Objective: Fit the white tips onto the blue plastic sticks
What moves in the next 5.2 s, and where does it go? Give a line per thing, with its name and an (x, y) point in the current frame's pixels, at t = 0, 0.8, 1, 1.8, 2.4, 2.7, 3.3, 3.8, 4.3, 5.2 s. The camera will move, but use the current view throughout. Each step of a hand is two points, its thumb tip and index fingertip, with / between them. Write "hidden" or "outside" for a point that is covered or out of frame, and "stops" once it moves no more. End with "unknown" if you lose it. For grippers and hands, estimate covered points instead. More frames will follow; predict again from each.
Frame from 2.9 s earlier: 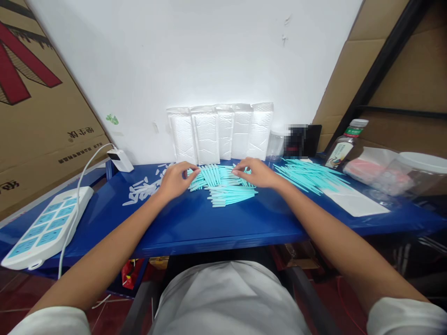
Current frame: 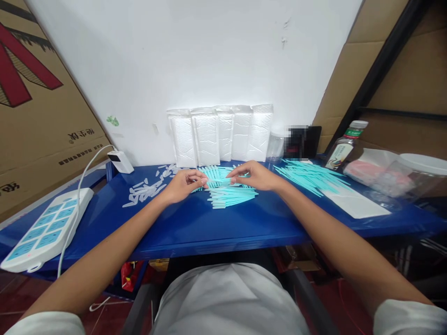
blue plastic stick: hidden hidden hidden hidden hidden (279, 170) (269, 162) (227, 176) (220, 177) (219, 179)
small white tip: hidden (179, 185) (179, 185) (180, 188) (181, 193) (177, 195) (189, 171) (204, 178) (206, 177) (208, 177)
left hand: (209, 181)/(208, 181) (177, 168)/(175, 169) (173, 176)/(169, 176) (186, 187)/(182, 188) (183, 198)/(180, 196) (181, 200)/(178, 197) (189, 174)/(192, 172) (206, 181)/(208, 180) stops
right hand: (230, 181)/(226, 180) (230, 185)/(231, 187) (231, 180)/(232, 182) (278, 178)/(283, 175) (280, 177)/(285, 172) (276, 171)/(283, 173) (264, 156)/(264, 163) (230, 174)/(232, 179) (227, 177)/(228, 179) (225, 181)/(228, 183)

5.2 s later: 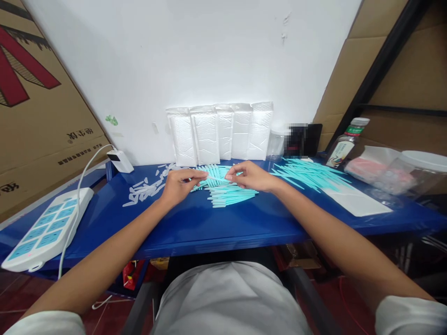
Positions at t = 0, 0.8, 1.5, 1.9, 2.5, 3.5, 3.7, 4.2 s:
small white tip: (207, 177) (213, 185) hidden hidden hidden hidden hidden hidden
blue plastic stick: hidden hidden hidden (280, 173) (266, 154) (225, 169) (225, 170) (218, 175)
small white tip: hidden hidden hidden (172, 174) (186, 168) (201, 169) (202, 170) (206, 175)
left hand: (204, 178)/(207, 177) (186, 165)/(186, 163) (176, 179)/(178, 176) (171, 179)/(175, 176) (184, 171)/(186, 169) (199, 169)/(199, 167) (200, 170)/(199, 168) (203, 175)/(202, 172)
right hand: (225, 180)/(228, 182) (225, 181)/(225, 185) (277, 165)/(277, 165) (280, 177)/(282, 176) (273, 163)/(276, 165) (230, 173)/(231, 176) (229, 174)/(231, 176) (225, 178)/(228, 180)

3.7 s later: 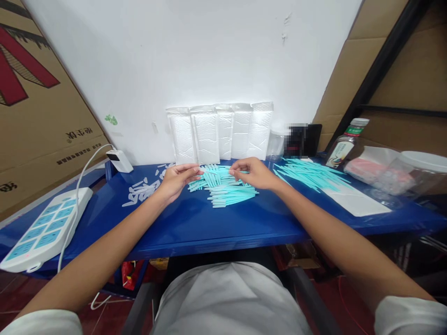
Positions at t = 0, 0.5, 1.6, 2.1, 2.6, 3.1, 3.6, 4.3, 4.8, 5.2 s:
blue plastic stick: hidden hidden hidden (287, 184) (275, 168) (232, 165) (219, 172) (225, 177) hidden hidden
small white tip: hidden hidden hidden (177, 173) (178, 169) (198, 169) (206, 175) hidden hidden hidden
left hand: (200, 169)/(199, 167) (203, 174)/(202, 172) (175, 174)/(180, 171) (175, 177)/(178, 175) (177, 173)/(178, 170) (200, 173)/(200, 174) (205, 177)/(207, 179) (201, 172)/(202, 170) (181, 180)/(174, 182) (177, 181)/(172, 182)
right hand: (229, 174)/(231, 176) (225, 178)/(228, 180) (261, 165)/(262, 166) (276, 179)/(285, 177) (270, 168)/(274, 173) (234, 165)/(233, 167) (230, 171)/(226, 170) (229, 176)/(227, 177) (241, 168)/(240, 169) (235, 171)/(236, 174)

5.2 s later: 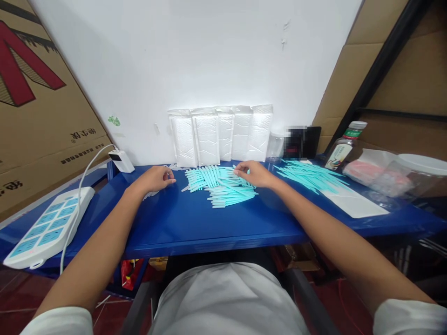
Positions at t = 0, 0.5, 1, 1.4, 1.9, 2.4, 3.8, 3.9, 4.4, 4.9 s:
blue plastic stick: hidden hidden (283, 178) (275, 178) (229, 172) (219, 176) hidden hidden hidden hidden
small white tip: (185, 189) (184, 188) (187, 172) (195, 171) (203, 175) (207, 179) hidden hidden hidden hidden
small white tip: hidden hidden hidden hidden hidden hidden hidden (177, 176) (185, 169) (185, 168)
left hand: (178, 182)/(173, 182) (187, 192)/(181, 191) (188, 176)/(186, 177) (196, 174)/(195, 174) (204, 178)/(205, 177) (207, 182)/(208, 181) (182, 183)/(174, 183) (183, 181)/(177, 181) (186, 173)/(187, 169) (186, 173)/(187, 170)
right hand: (236, 172)/(236, 175) (272, 155)/(273, 156) (280, 179)/(280, 176) (276, 179)/(280, 179) (231, 171)/(232, 172) (227, 177)/(226, 176) (281, 163)/(285, 162) (282, 169)/(288, 165) (287, 176)/(294, 169) (282, 176)/(287, 169)

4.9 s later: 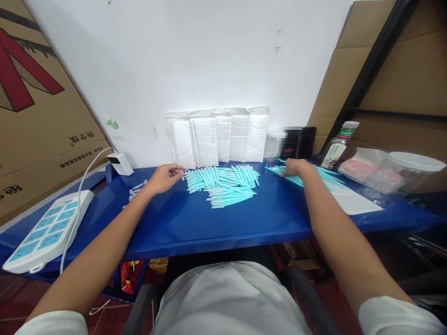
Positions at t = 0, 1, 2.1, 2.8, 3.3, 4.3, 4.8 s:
bunch of blue plastic sticks: (283, 172) (247, 159) (234, 169) (232, 171) (230, 165) (245, 161) (244, 162)
small white tip: (184, 170) (195, 173) (202, 173) (210, 179) hidden hidden hidden
left hand: (185, 175)/(185, 172) (194, 174)/(192, 174) (202, 173)/(201, 174) (205, 185)/(213, 183) (201, 178)/(207, 175) (162, 187)/(157, 184) (159, 194)/(159, 190)
right hand: (279, 176)/(284, 169) (246, 160)/(250, 166) (227, 175)/(232, 179) (224, 182)/(228, 182) (229, 170)/(232, 175) (245, 164)/(244, 167) (245, 167)/(247, 172)

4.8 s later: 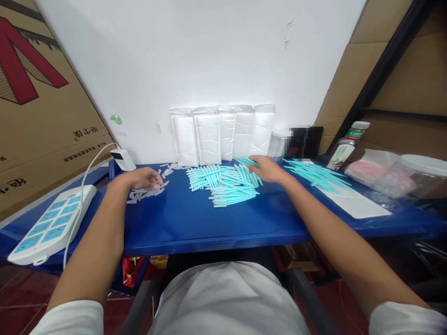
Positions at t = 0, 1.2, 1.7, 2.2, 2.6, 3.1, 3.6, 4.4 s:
bunch of blue plastic sticks: (249, 162) (245, 164) (239, 169) (236, 173) (236, 171) (254, 160) stops
small white tip: (158, 181) (199, 171) (208, 175) (212, 183) (204, 171) hidden hidden hidden
blue plastic stick: hidden (234, 164) (225, 177) (223, 185) (215, 173) hidden hidden hidden
small white tip: hidden hidden hidden hidden hidden hidden (170, 171) (197, 167)
left hand: (162, 191)/(162, 187) (199, 173)/(200, 172) (208, 178)/(208, 176) (212, 184)/(212, 183) (206, 174)/(205, 173) (206, 177)/(205, 176) (171, 176)/(168, 175) (197, 171)/(197, 166)
right hand: (249, 166)/(251, 172) (238, 169)/(241, 171) (232, 182)/(237, 179) (228, 188)/(233, 183) (231, 183)/(233, 181) (248, 167)/(254, 176) (254, 163)/(258, 171) (245, 166)/(249, 174)

